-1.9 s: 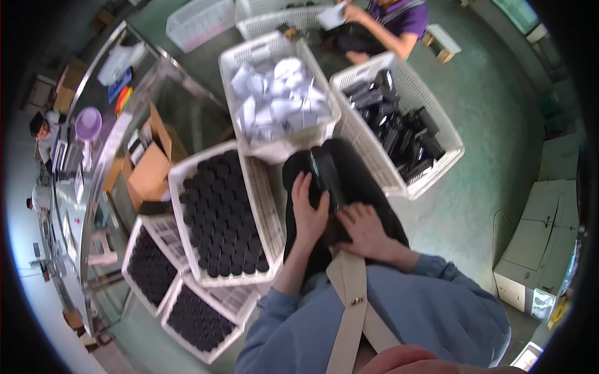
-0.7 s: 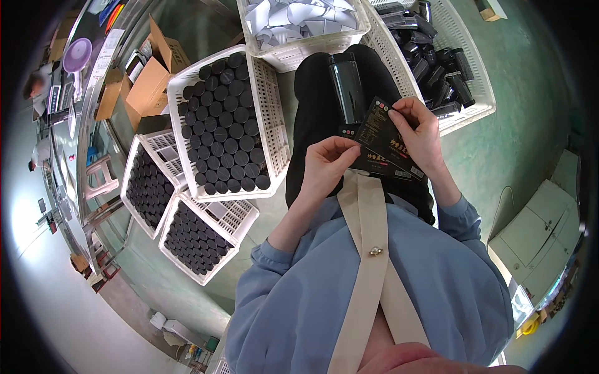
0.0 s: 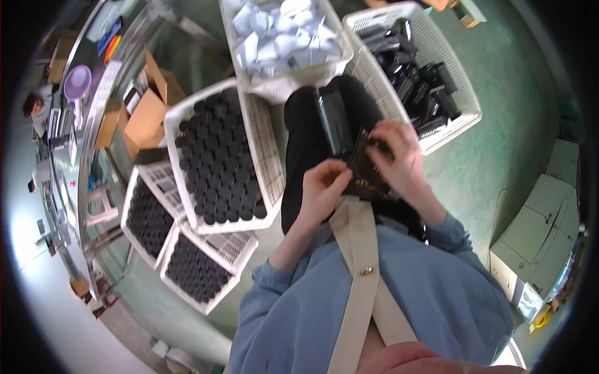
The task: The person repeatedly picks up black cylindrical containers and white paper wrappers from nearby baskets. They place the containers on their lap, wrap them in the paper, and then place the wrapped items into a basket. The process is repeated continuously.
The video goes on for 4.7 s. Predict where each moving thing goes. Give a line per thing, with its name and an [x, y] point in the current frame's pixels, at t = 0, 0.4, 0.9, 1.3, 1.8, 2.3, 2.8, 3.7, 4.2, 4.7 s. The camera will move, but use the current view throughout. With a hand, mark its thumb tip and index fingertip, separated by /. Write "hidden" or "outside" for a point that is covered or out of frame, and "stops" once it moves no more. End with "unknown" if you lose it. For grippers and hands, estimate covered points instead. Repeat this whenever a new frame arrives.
black and gold label: [368, 165] [361, 170] [366, 176] [371, 182] [453, 97] [379, 105] [333, 135] [342, 125] [345, 124] [351, 120]
white backing paper: hidden hidden hidden [362, 162] [286, 47] hidden hidden hidden hidden hidden
left hand: [347, 173]/[348, 171] [356, 168]/[355, 167] [359, 171]/[357, 170] [356, 174]/[351, 174] [259, 32]/[262, 33] [366, 112]/[374, 113] [326, 134]/[332, 129] [315, 130]/[305, 115] [320, 129]/[305, 115] [326, 123]/[321, 116]
right hand: [372, 150]/[377, 138] [370, 170]/[366, 160] [373, 172]/[370, 163] [374, 158]/[372, 155] [470, 108]/[466, 106] [385, 138]/[386, 125] [381, 111]/[382, 93] [370, 114]/[378, 122] stops

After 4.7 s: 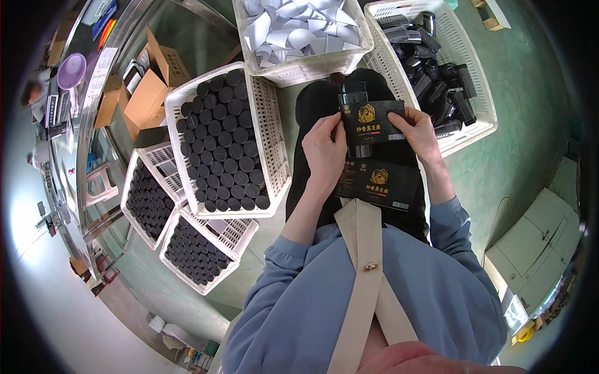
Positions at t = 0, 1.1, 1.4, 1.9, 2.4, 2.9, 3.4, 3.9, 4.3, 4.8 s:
black cylindrical container: [357, 119] [344, 163] [299, 137] [168, 115] [172, 93] [181, 97] [198, 92] hidden hidden hidden
black and gold label: [369, 122] [372, 158] [332, 144] hidden hidden hidden hidden hidden hidden hidden
black cylindrical container: hidden hidden hidden hidden hidden hidden hidden [456, 131] [457, 127] [404, 89]
left hand: [342, 122]/[337, 114] [312, 152]/[373, 141] [348, 140]/[320, 115] [183, 103]/[166, 116] [185, 91]/[161, 99] [193, 97]/[169, 102] [200, 95]/[187, 97] [323, 84]/[318, 81] [342, 78]/[329, 83] [369, 106]/[340, 80]
right hand: [391, 115]/[396, 125] [370, 127]/[353, 104] [324, 146]/[326, 105] [374, 136]/outside [326, 24]/outside [405, 36]/[396, 32] [439, 132]/[449, 132] [441, 150]/[444, 135] [445, 145]/[448, 135] [406, 109]/[419, 92]

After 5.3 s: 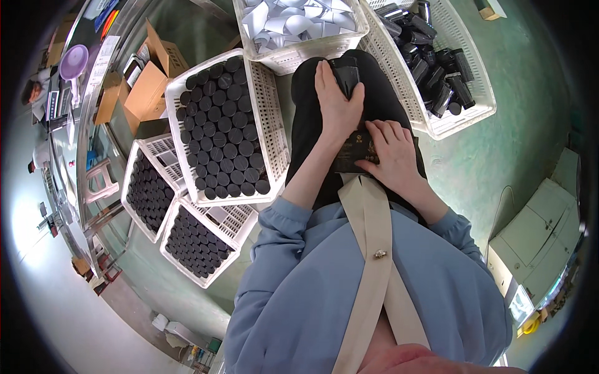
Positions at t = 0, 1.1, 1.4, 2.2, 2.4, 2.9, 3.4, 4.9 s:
black and gold label: [363, 151] [381, 144] [382, 143] [390, 169] [398, 168] [458, 83] [410, 87] [357, 99]
white backing paper: hidden hidden hidden [389, 163] [391, 152] [298, 29] hidden hidden
left hand: [358, 87]/[322, 63] [346, 154]/[348, 150] [345, 152]/[347, 149] [379, 158]/[376, 157] [379, 157]/[373, 157] [274, 4]/[277, 8] [393, 94]/[397, 91] [324, 102]/[317, 92]
right hand: [365, 157]/[372, 126] [394, 128]/[398, 124] [393, 127]/[397, 123] [392, 148]/[387, 145] [398, 136]/[392, 133] [485, 101]/[481, 99] [401, 124]/[404, 114] [389, 95]/[393, 103]

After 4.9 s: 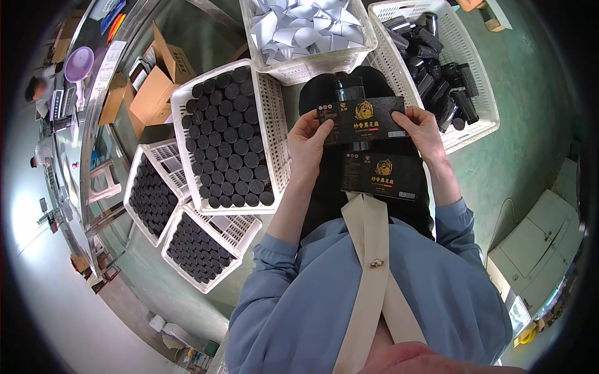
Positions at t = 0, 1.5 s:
black and gold label: [362, 120] [374, 116]
left hand: [330, 122]/[323, 111] [355, 113]/[348, 104]

